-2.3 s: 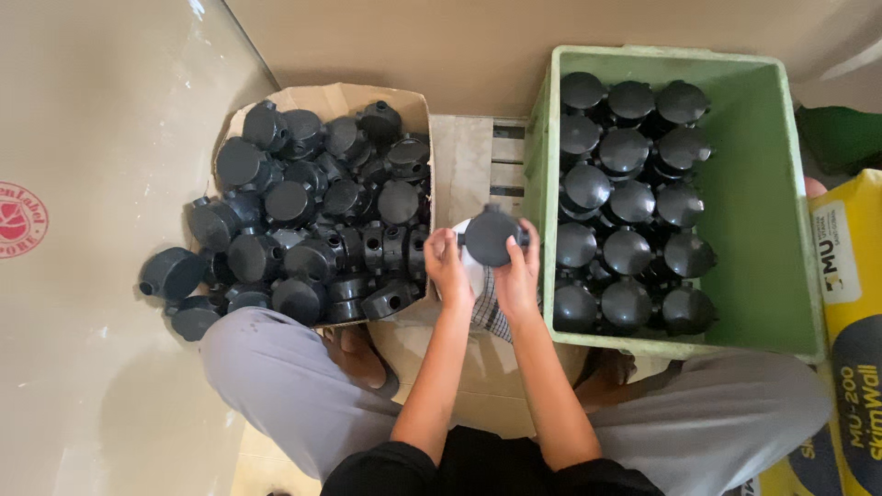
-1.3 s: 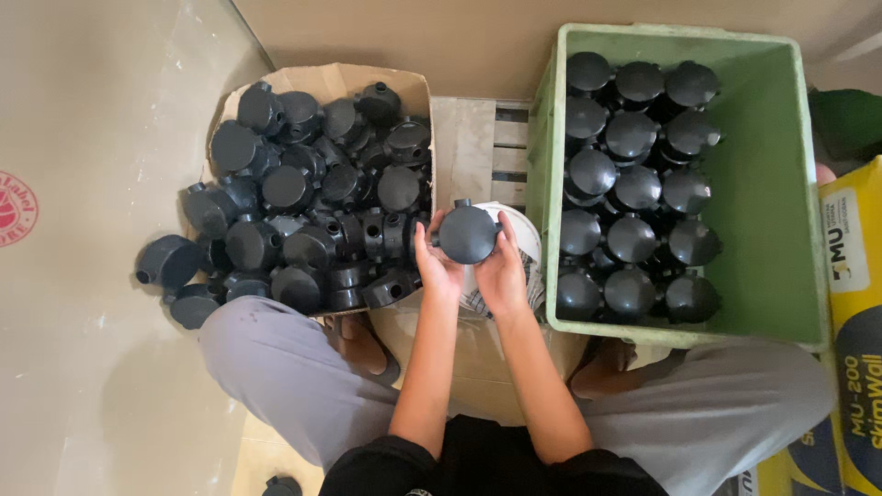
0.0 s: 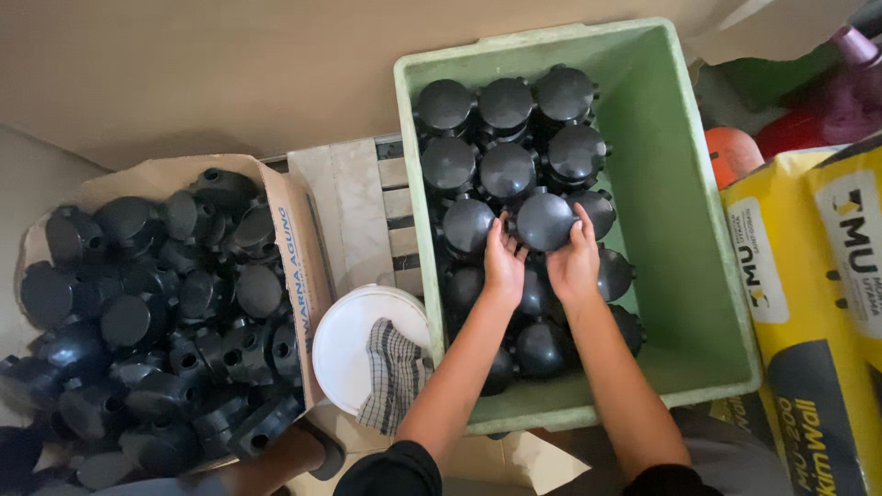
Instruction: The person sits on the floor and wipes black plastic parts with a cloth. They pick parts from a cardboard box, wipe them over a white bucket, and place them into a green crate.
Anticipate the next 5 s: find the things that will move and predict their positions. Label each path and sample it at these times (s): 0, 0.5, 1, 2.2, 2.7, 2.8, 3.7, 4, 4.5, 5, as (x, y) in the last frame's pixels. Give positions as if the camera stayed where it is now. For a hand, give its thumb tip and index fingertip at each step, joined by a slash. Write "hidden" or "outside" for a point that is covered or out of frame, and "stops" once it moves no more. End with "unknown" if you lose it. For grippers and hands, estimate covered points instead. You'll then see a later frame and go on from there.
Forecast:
black round plastic junction box: (544, 220) (535, 212) (535, 209) (513, 227) stops
black round plastic junction box: (259, 291) (259, 291) (259, 291) (259, 291) (259, 291) (259, 291) (259, 291) (361, 320) (365, 339) (350, 324)
gray checkered cloth: (395, 375) (395, 375) (395, 375) (395, 375) (395, 375) (395, 375) (395, 375) (395, 375) (395, 375) (403, 345)
left hand: (497, 218)/(505, 210) (500, 228)/(495, 215) (522, 233)/(499, 228) (499, 239)/(498, 233) (386, 255)/(413, 233) (360, 263)/(388, 241) (335, 270)/(351, 266) (331, 277)/(352, 277) (384, 369)/(355, 301) (371, 353)/(324, 299)
right hand: (579, 220)/(579, 204) (572, 217)/(572, 203) (568, 212)/(571, 199) (577, 215)/(583, 204) (476, 257)/(483, 235) (467, 262)/(473, 241) (379, 286)/(414, 273) (380, 285)/(415, 270) (416, 323)/(433, 290) (389, 364)/(398, 331)

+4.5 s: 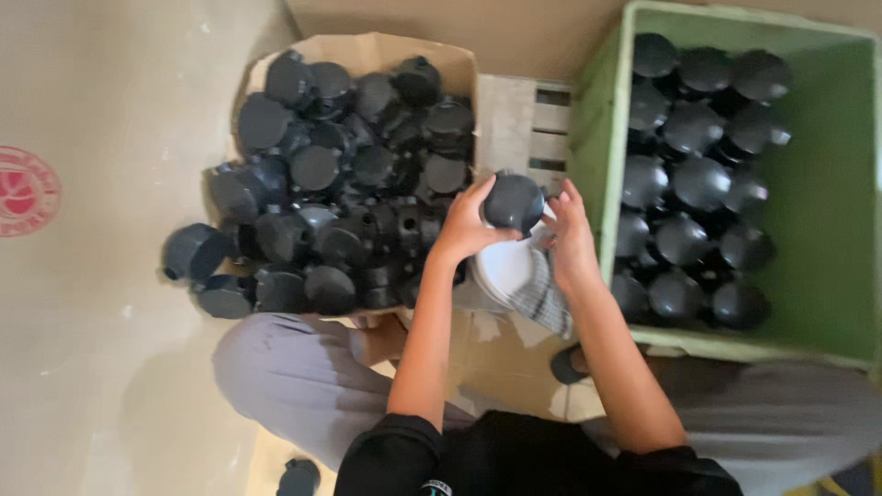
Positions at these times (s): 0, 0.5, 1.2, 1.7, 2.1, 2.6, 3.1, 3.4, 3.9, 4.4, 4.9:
black round plastic junction box: (513, 203) (490, 195) (493, 193) (497, 190) (494, 187) (493, 189) stops
gray checkered cloth: (543, 293) (503, 246) (514, 186) (508, 207) (515, 173) (516, 168) (521, 171) (519, 199) (513, 200) (501, 208) (493, 196)
left hand: (515, 239)/(495, 178) (492, 233)/(468, 171) (495, 226)/(476, 174) (500, 228)/(478, 173) (490, 228)/(478, 172) (500, 233)/(478, 172) (499, 232)/(480, 174) (500, 230)/(477, 174) (500, 233)/(479, 176) (489, 229)/(476, 177) (486, 225)/(477, 180)
right hand: (564, 196)/(568, 181) (498, 252)/(514, 222) (510, 212)/(506, 181) (504, 235)/(502, 206) (507, 203)/(505, 172) (511, 194)/(508, 167) (514, 195)/(514, 165) (515, 223)/(511, 197) (508, 229)/(504, 203) (498, 239)/(490, 213) (493, 228)/(483, 205)

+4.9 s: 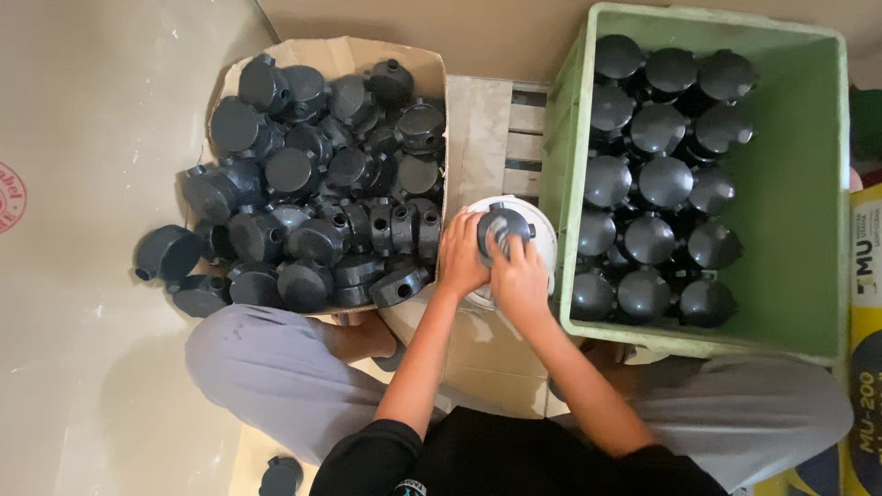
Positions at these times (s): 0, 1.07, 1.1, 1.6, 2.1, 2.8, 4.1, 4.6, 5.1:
gray checkered cloth: (500, 236) (496, 238) (492, 245) (498, 227) (516, 223) (515, 237) (507, 236) stops
right hand: (498, 264)/(489, 241) (496, 262)/(483, 245) (494, 271)/(481, 255) (497, 255)/(485, 235) (515, 246)/(504, 214) (512, 238)/(509, 210) (507, 245)/(493, 229) (510, 233)/(499, 219) (506, 233)/(498, 216)

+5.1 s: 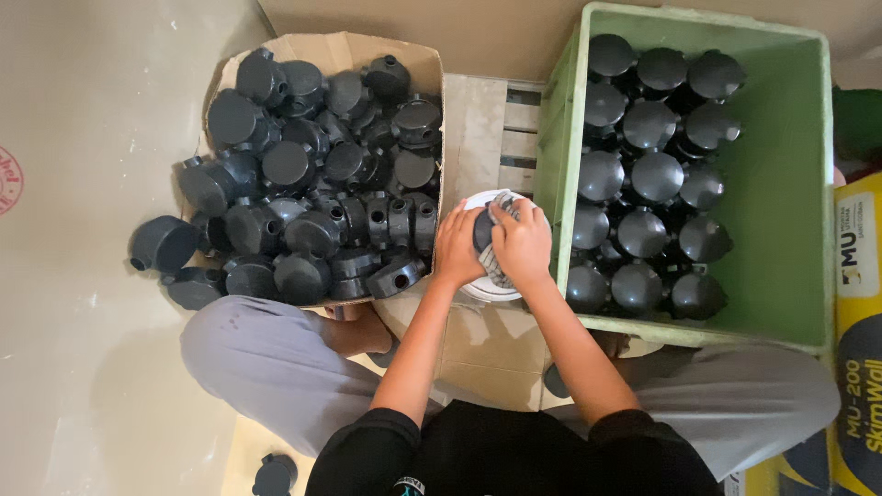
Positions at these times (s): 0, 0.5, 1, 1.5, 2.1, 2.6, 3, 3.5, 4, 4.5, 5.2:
gray checkered cloth: (500, 229) (498, 226) (491, 230) (487, 237) (499, 234) (506, 223) (491, 234) (497, 229) (507, 226) (513, 226) (521, 230)
left hand: (486, 254)/(486, 209) (488, 254)/(486, 209) (482, 251)/(482, 209) (474, 237)/(482, 211) (487, 252)/(487, 207) (488, 263)/(485, 210) (486, 252)/(482, 211) (488, 252)/(484, 212) (489, 254)/(484, 213) (486, 255)/(483, 213) (492, 258)/(483, 213)
right hand: (502, 225)/(494, 208) (499, 230)/(489, 215) (493, 237)/(482, 222) (482, 252)/(472, 237) (503, 221)/(494, 212) (507, 233)/(501, 208) (488, 256)/(480, 231) (490, 248)/(487, 227) (496, 251)/(495, 222) (501, 249)/(501, 222) (512, 240)/(515, 218)

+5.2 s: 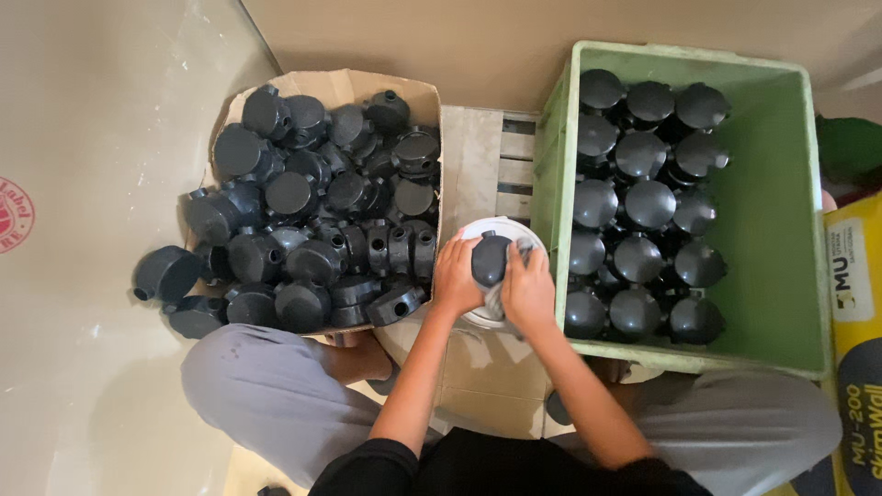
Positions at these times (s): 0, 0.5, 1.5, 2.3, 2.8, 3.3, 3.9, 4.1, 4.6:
gray checkered cloth: (518, 258) (515, 265) (503, 276) (506, 263) (503, 303) (512, 270) (512, 281) (509, 283) (508, 291)
right hand: (509, 268)/(513, 245) (506, 281)/(507, 256) (496, 294)/(491, 269) (510, 249)/(508, 231) (494, 278)/(507, 249) (513, 275)/(517, 267) (520, 267)/(523, 254) (490, 263)/(513, 249) (514, 282)/(508, 261)

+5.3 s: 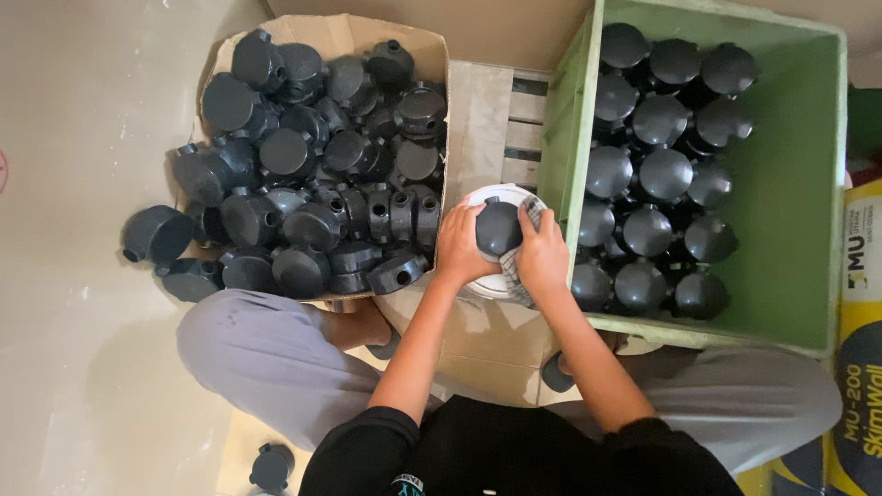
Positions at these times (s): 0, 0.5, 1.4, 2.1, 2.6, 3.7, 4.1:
right hand: (526, 243)/(523, 210) (526, 246)/(518, 216) (509, 277)/(503, 246) (520, 259)/(516, 228) (505, 273)/(496, 250) (525, 248)/(524, 219) (523, 248)/(514, 220)

